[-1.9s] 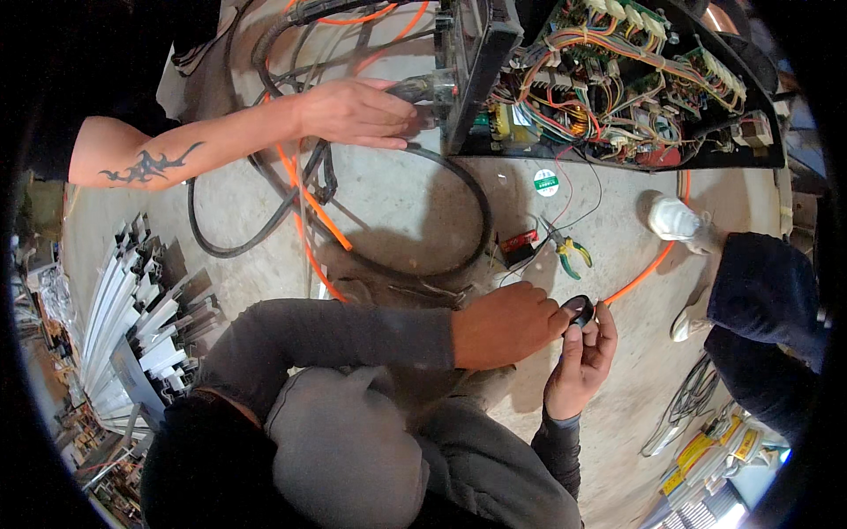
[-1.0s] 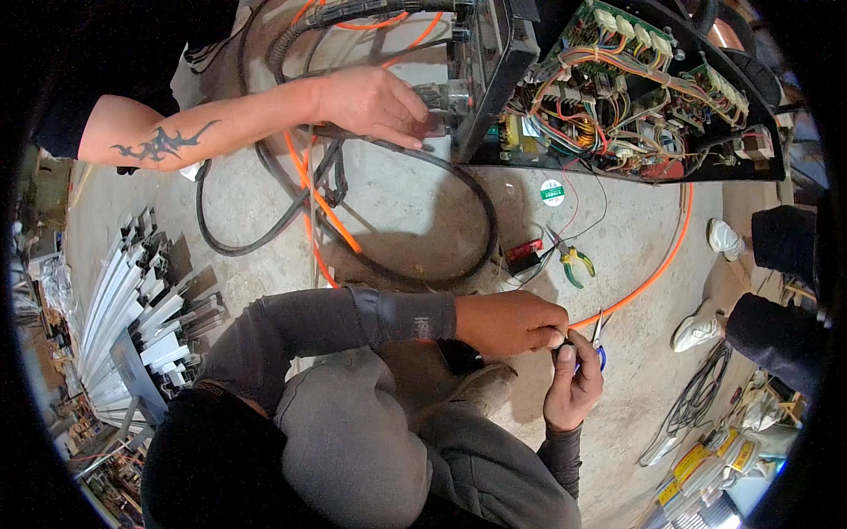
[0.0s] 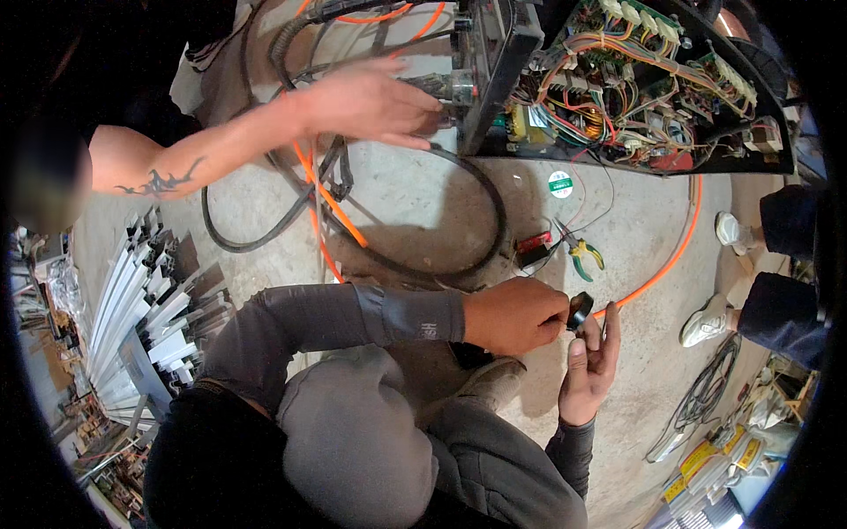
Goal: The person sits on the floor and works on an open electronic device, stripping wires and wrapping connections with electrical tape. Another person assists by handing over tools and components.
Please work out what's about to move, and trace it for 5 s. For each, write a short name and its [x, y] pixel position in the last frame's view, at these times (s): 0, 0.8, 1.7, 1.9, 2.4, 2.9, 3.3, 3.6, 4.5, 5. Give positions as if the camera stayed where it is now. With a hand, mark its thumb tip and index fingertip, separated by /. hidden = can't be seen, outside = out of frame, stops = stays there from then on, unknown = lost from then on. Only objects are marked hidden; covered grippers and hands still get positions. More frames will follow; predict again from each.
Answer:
black electrical tape roll: [578, 312] [572, 329] [573, 316] [568, 321] [568, 324] [577, 340] [584, 354] [585, 340] [574, 343] [568, 344]
thin black wire: hidden hidden hidden hidden hidden hidden hidden hidden [538, 343] [527, 322]
left hand: [558, 330]/[552, 323] [560, 334]/[547, 340] [560, 337]/[555, 322] [554, 324]/[549, 320] [552, 330]/[544, 312] [541, 375]/[540, 358] [579, 340]/[575, 326] [561, 348]/[551, 336] [524, 349]/[535, 341] [520, 232]/[528, 214]
right hand: [577, 342]/[610, 308] [568, 349]/[580, 326] [558, 337]/[573, 314] [555, 339]/[568, 314] [554, 340]/[566, 321] [573, 334]/[577, 328] [568, 342]/[588, 317] [558, 352]/[574, 329] [542, 365]/[552, 348] [547, 361]/[557, 349]

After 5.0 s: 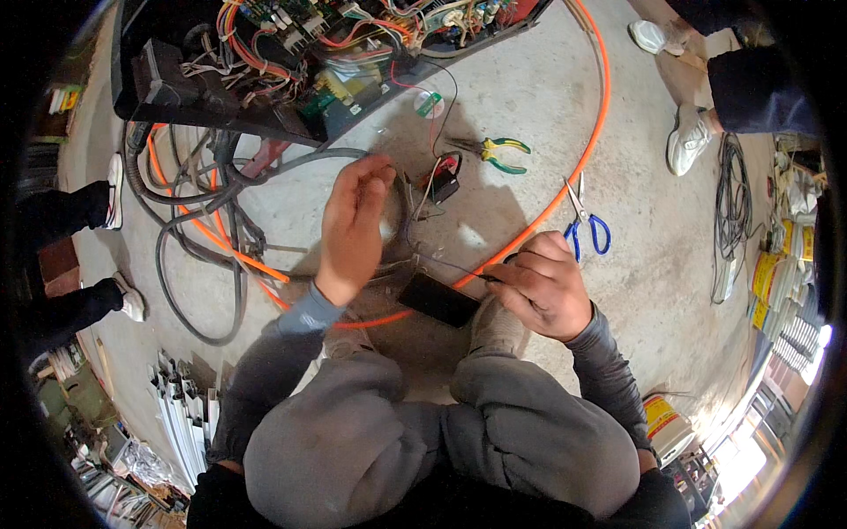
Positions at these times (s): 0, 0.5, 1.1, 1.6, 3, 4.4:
black electrical tape roll: [511, 261] [515, 264] [579, 220] [515, 234] [494, 214] [513, 214]
thin yellow wire: [427, 189] [439, 184] [370, 213] [473, 209] [471, 208] hidden
left hand: [385, 186]/[386, 163] [398, 181]/[415, 185] [398, 235]/[403, 215] [491, 232]/[491, 207] [457, 221]/[465, 201] [482, 247]/[481, 229]
right hand: [500, 289]/[498, 273] [502, 288]/[504, 274] [564, 237]/[569, 209] [517, 254]/[524, 219] [504, 215]/[498, 208] [506, 246]/[502, 229]

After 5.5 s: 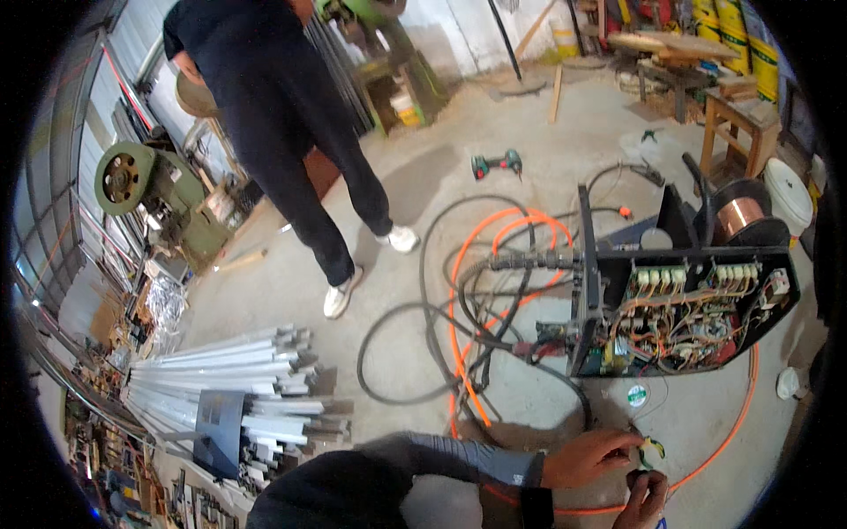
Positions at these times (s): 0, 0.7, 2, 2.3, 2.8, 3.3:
left hand: [622, 463]/[629, 450] [631, 462]/[637, 460] [623, 467]/[631, 455] [623, 459]/[629, 445] [622, 471]/[633, 454] [617, 477]/[622, 465]

